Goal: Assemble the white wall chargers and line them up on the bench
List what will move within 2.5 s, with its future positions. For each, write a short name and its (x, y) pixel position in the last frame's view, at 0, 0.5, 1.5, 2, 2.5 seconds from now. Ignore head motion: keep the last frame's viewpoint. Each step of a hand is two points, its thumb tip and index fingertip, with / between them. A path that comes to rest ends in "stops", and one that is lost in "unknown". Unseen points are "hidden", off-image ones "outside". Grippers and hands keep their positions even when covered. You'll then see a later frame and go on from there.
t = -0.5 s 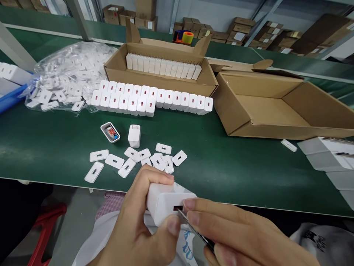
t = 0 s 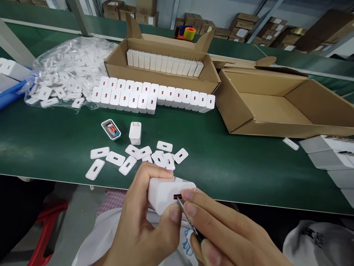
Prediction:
white wall charger: (170, 195) (171, 184) (169, 182) (168, 180) (164, 172)
black tweezers: hidden (279, 204) (206, 212) (208, 215) (209, 217)
left hand: (178, 190)/(173, 183) (173, 177)/(174, 180) (174, 176)/(171, 177) (173, 176)/(170, 184) (169, 170)/(168, 170)

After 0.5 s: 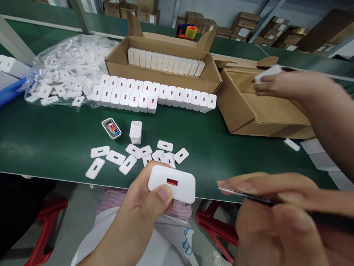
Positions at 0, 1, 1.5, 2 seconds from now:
white wall charger: (171, 184) (169, 182) (169, 180) (165, 172)
black tweezers: (282, 205) (207, 213) (209, 215) (211, 218)
left hand: (174, 177)/(175, 179) (175, 176)/(172, 177) (174, 175)/(171, 184) (170, 170)/(168, 170)
right hand: (283, 184)/(286, 198) (201, 220)/(185, 189) unknown

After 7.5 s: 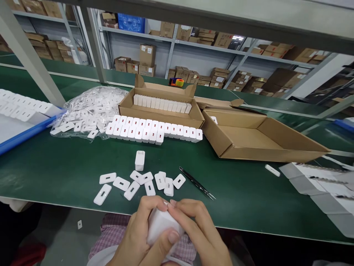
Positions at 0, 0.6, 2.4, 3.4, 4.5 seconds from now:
white wall charger: (164, 226) (166, 211) (170, 135) (168, 137) (168, 137)
white wall charger: (140, 160) (140, 160) (140, 160) (127, 150) (174, 200)
white slotted cover plate: (168, 211) (168, 206) (170, 135) (168, 136) (168, 136)
left hand: (173, 229)/(166, 213) (169, 199)/(174, 201) unknown

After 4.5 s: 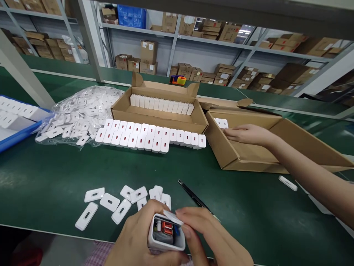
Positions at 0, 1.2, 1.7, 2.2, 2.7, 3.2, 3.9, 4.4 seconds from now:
white wall charger: (166, 235) (158, 235) (150, 228) (158, 227) (153, 220) (157, 218) (168, 212) (155, 224)
white slotted cover plate: hidden hidden (153, 219) (162, 219) (155, 220) (159, 216) (177, 208) (159, 224)
left hand: (178, 255)/(168, 225) (176, 251)/(166, 224) (171, 244)/(153, 215) (153, 213)/(168, 222) (150, 204)/(163, 215) (151, 206)/(160, 206) (159, 218)/(162, 200) (152, 231)/(165, 208)

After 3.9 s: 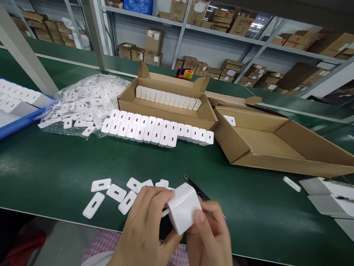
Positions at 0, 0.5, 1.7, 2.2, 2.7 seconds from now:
white wall charger: (183, 208) (168, 219) (181, 137) stops
white slotted cover plate: (191, 205) (170, 218) (181, 137) stops
white slotted cover plate: (93, 205) (93, 205) hidden hidden (99, 194)
left hand: (170, 213)/(175, 195) (162, 224)/(176, 203) unknown
right hand: (193, 212)/(191, 209) (173, 230)/(160, 221) (181, 144)/(179, 143) (180, 147)/(179, 143) (176, 184)/(171, 166)

